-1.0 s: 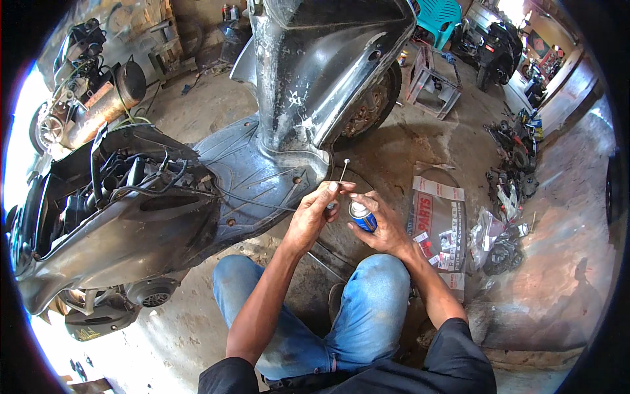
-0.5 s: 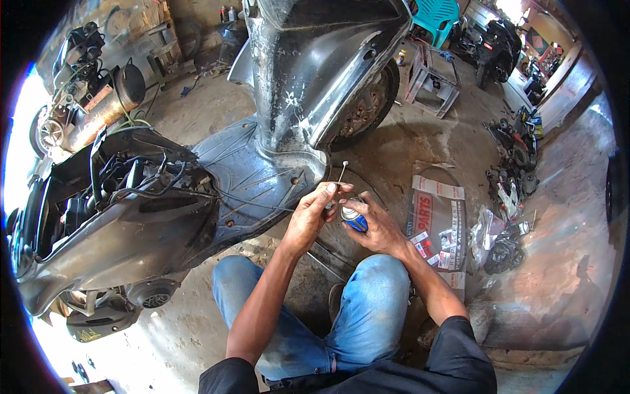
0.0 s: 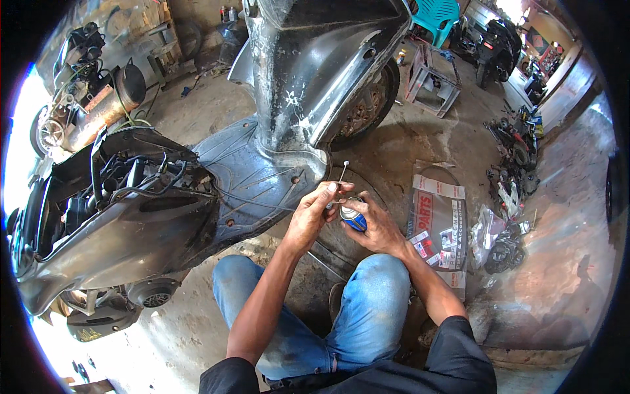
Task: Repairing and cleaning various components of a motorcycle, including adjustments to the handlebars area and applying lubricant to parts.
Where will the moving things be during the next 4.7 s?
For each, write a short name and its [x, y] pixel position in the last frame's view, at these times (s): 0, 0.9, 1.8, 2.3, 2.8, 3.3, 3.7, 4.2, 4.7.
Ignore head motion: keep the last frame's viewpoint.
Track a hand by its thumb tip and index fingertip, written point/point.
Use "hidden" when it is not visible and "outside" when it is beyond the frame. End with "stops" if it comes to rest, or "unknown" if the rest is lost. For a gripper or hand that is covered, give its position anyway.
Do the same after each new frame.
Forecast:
blue spray lubricant can: [354, 218] [356, 217] hidden hidden hidden hidden hidden [392, 276] [392, 276]
black control cable with metal end: [338, 188] [337, 189] [337, 192] [320, 199] [311, 198] stops
left hand: [330, 187]/[347, 188] [329, 187]/[347, 188] [334, 190]/[342, 193] [316, 186]/[324, 190] [304, 184]/[314, 184] [299, 180]/[318, 184] [302, 186]/[316, 185] [305, 193]/[318, 187] [307, 195]/[311, 178]

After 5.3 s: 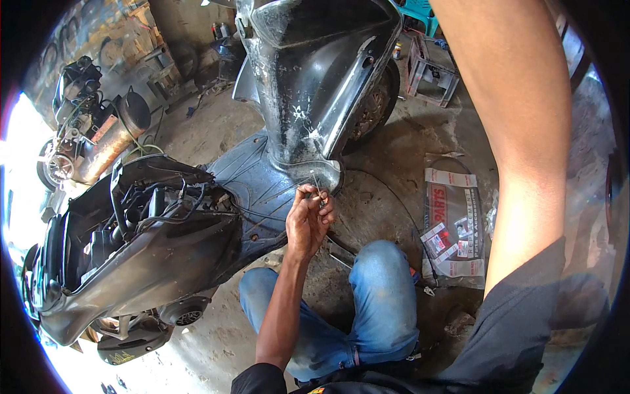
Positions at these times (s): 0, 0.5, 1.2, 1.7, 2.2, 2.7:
black control cable with metal end: [320, 200] [321, 200] [319, 206] [320, 213] [289, 189] [313, 205]
left hand: [315, 200]/[311, 191] [316, 202]/[311, 185] [310, 195]/[317, 189] [323, 212]/[319, 206] [288, 189]/[289, 184] [312, 208]/[316, 204]
right hand: [345, 179]/[343, 171] [354, 182]/[352, 174] [450, 155]/[446, 141] [474, 245]/[472, 245] [438, 306]/[446, 304] [446, 268]/[448, 261]

